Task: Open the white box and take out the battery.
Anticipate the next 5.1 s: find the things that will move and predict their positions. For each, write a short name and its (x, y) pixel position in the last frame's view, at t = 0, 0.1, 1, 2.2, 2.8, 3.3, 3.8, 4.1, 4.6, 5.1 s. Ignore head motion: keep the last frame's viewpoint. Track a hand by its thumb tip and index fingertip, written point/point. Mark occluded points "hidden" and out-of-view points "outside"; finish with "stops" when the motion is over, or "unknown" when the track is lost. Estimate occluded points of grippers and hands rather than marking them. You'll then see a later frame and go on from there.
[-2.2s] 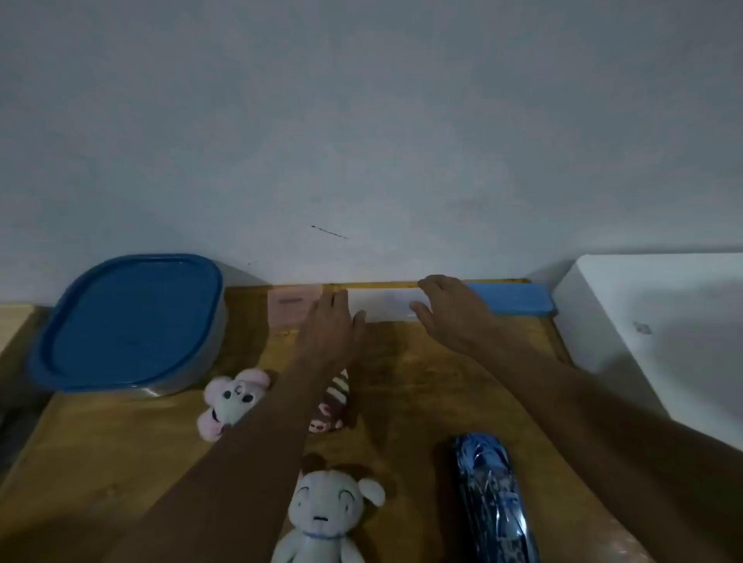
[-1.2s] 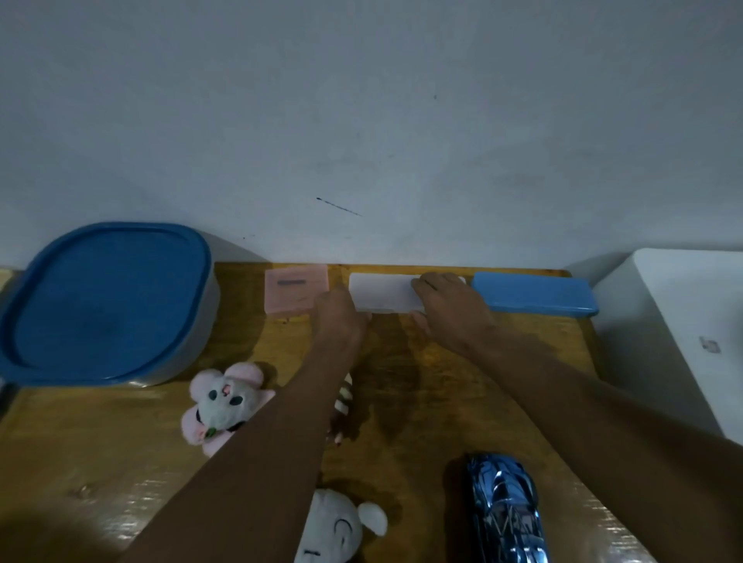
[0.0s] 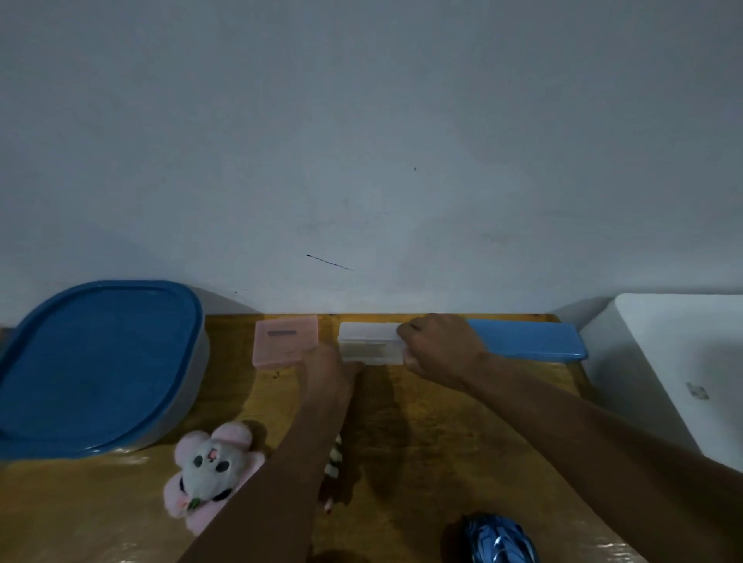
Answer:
bunch of blue batteries: hidden (397, 339) (405, 336) (413, 335) (383, 396) (392, 376) (399, 369) stops
left hand: (360, 357)/(349, 354) (363, 357)/(349, 355) (364, 348)/(347, 352) (363, 346)/(348, 347) (365, 346)/(346, 346) (364, 344)/(348, 347) (364, 346)/(349, 351) (364, 344)/(348, 349) (355, 335)/(346, 354) (358, 341)/(345, 351)
right hand: (408, 352)/(409, 334) (412, 349)/(416, 334) (409, 340)/(409, 330) (403, 329)/(411, 339) (382, 411)/(383, 390) (388, 387)/(390, 369) (440, 313)/(437, 292) (440, 328)/(439, 317) (447, 379)/(438, 362) (446, 390)/(437, 366)

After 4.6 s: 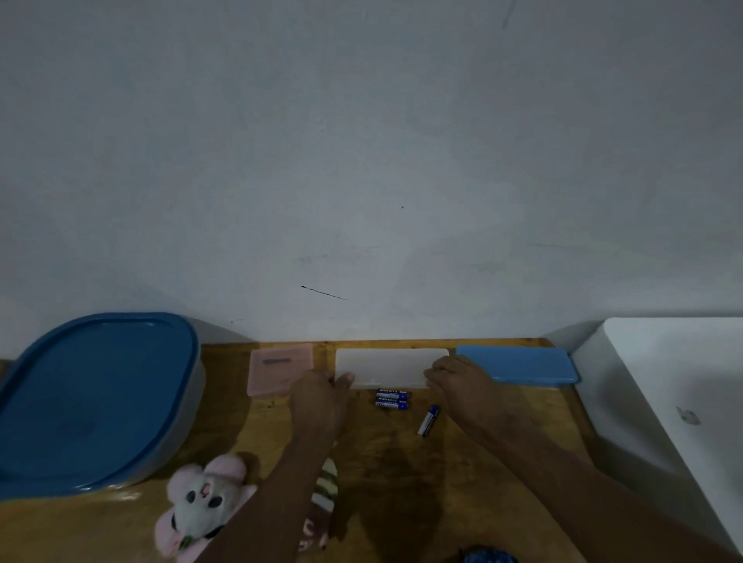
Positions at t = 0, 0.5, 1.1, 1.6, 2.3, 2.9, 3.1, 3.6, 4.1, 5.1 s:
left hand: (349, 366)/(340, 385) (352, 371)/(339, 382) (266, 382)/(260, 366) (254, 392)/(265, 373) (255, 392)/(265, 373) (250, 389)/(261, 390) (259, 387)/(261, 395) (259, 383)/(264, 384) (260, 390)/(261, 388) (253, 390)/(260, 388)
right hand: (442, 409)/(432, 392) (441, 420)/(431, 396) (319, 368)/(312, 349) (300, 402)/(300, 373) (292, 383)/(303, 369) (288, 377)/(299, 367) (293, 380)/(297, 366) (287, 332)/(295, 323) (291, 339)/(287, 325) (285, 374)/(285, 363)

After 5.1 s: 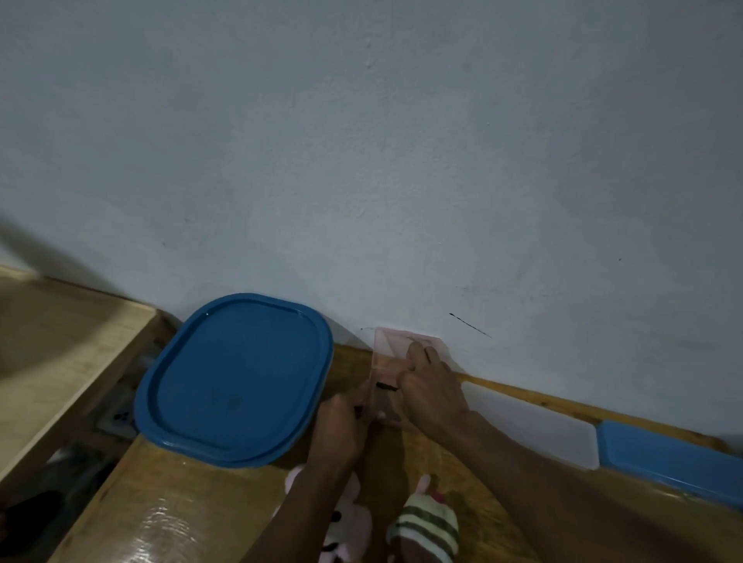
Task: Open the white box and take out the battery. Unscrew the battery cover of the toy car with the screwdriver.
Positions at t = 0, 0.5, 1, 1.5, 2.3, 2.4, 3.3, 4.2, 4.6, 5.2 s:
small black screwdriver: (389, 388) (398, 386) (464, 424) outside outside outside outside outside outside outside
left hand: (374, 404)/(380, 404) (381, 405)/(383, 404) (397, 409)/(403, 406) outside/(574, 526) outside outside outside outside outside outside
right hand: (403, 395)/(405, 383) (403, 384)/(405, 381) (471, 426)/(460, 407) outside outside outside outside outside outside outside

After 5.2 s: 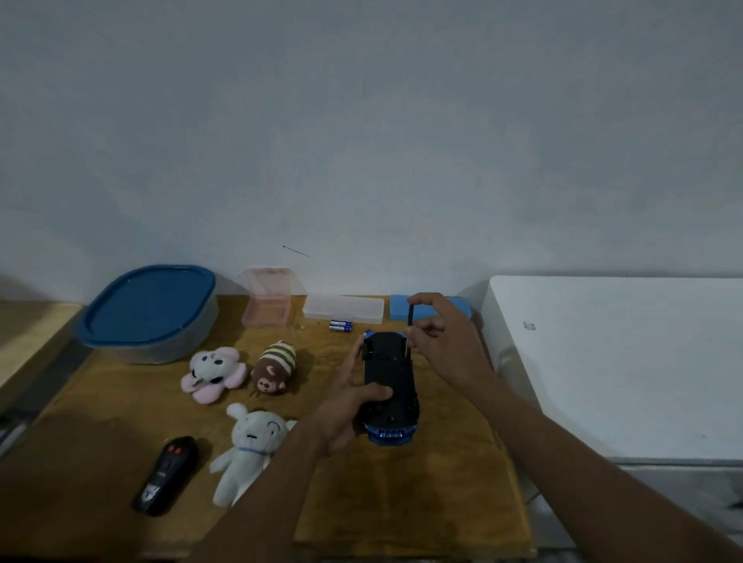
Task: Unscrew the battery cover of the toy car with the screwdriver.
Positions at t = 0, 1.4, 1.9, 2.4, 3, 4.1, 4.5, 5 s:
small black screwdriver: (410, 323) (408, 313) (404, 314) (402, 314) (402, 317) (400, 316) (395, 318) (399, 323)
blue toy car: (389, 387) (390, 365) (389, 371) (387, 374) (388, 377) (390, 378) (390, 380) (390, 387)
black battery cover: (389, 376) (390, 355) (389, 362) (386, 364) (387, 368) (389, 369) (389, 370) (389, 378)
left hand: (394, 400)/(374, 337) (394, 389)/(365, 314) (394, 395)/(367, 324) (392, 396)/(366, 327) (393, 400)/(367, 330) (394, 402)/(369, 333) (394, 404)/(370, 335) (394, 411)/(370, 341)
right hand: (409, 326)/(409, 301) (408, 312)/(415, 296) (400, 314)/(404, 305) (401, 314)/(397, 299) (400, 317)/(402, 306) (397, 314)/(395, 291) (393, 314)/(392, 287) (396, 322)/(396, 294)

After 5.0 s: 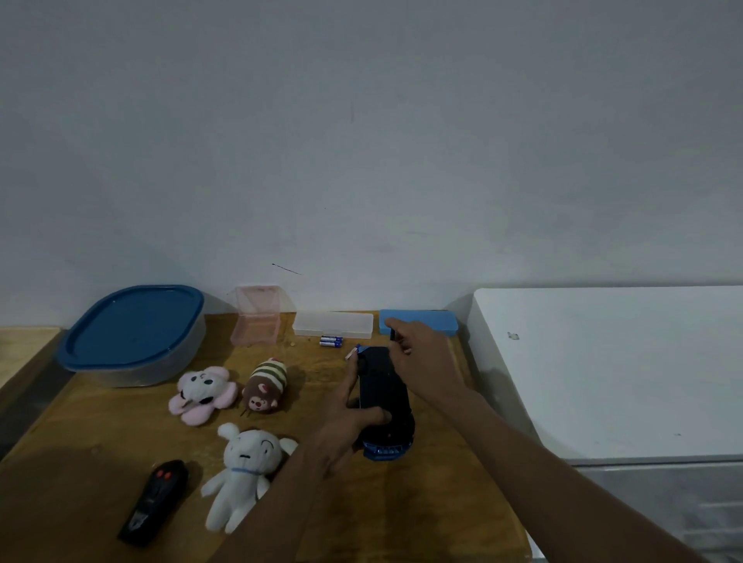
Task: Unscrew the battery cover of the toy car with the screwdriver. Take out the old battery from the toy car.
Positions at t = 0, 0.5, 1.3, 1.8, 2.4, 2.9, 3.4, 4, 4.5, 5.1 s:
small black screwdriver: (392, 338) (431, 370) (481, 499) stops
blue toy car: (384, 402) (402, 439) (414, 475) (415, 480) (404, 455) (391, 402) (388, 398) (386, 410) (383, 426) (382, 440)
black battery cover: (383, 392) (401, 429) (416, 467) (417, 472) (406, 445) (390, 392) (386, 385) (382, 396) (380, 408) (449, 428)
left hand: (389, 425)/(363, 357) (405, 462)/(380, 390) (420, 501)/(390, 428) (420, 507)/(392, 432) (409, 480)/(384, 407) (402, 426)/(377, 355) (393, 432)/(370, 352) (392, 444)/(368, 364) (387, 464)/(365, 377) (391, 483)/(362, 394)
right hand: (389, 337)/(387, 310) (427, 371)/(429, 347) (470, 486)/(474, 473) (468, 486)/(475, 475) (454, 431)/(457, 418) (392, 387)/(385, 367) (378, 395)/(374, 367) (388, 391)/(377, 370) (393, 392)/(373, 380) (463, 414)/(443, 406)

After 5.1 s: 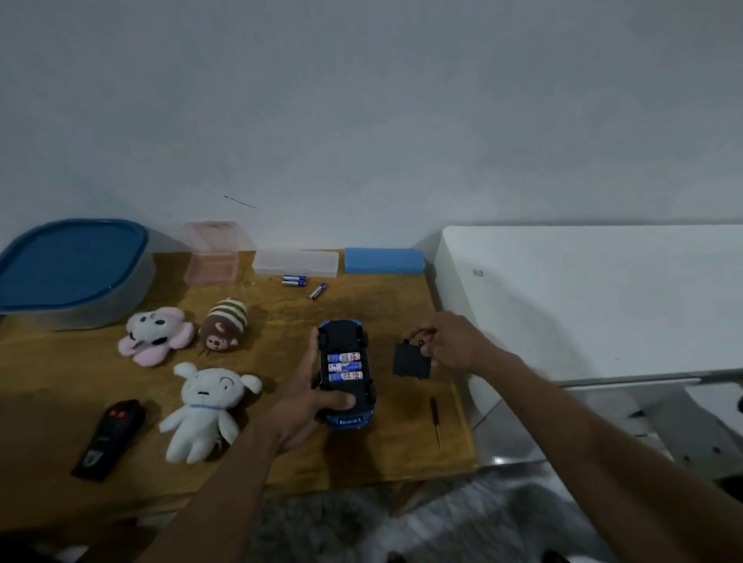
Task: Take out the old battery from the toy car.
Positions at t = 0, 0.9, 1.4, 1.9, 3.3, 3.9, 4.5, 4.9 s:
blue toy car: (345, 374) (351, 383) (354, 367) (351, 342) (350, 341) (356, 349) (355, 373) (350, 358)
black battery cover: (411, 360) (408, 419) stops
blue and white battery: (344, 358) (348, 367) (353, 351) (350, 327) (349, 320) (390, 318) (394, 319) (396, 320)
blue and white battery: (345, 367) (350, 376) (353, 361) (352, 337) (349, 334) (356, 343) (354, 359) (390, 325)
left hand: (353, 412)/(325, 331) (360, 417)/(330, 341) (363, 402)/(334, 324) (363, 375)/(333, 300) (355, 375)/(331, 297) (359, 385)/(340, 305) (359, 407)/(352, 326) (351, 392)/(332, 315)
right hand: (425, 347)/(406, 340) (418, 401)/(403, 387) (397, 340)/(392, 341) (374, 317)/(371, 326) (354, 316)/(365, 312) (368, 318)/(365, 310) (350, 362)/(342, 357) (374, 303)/(375, 309)

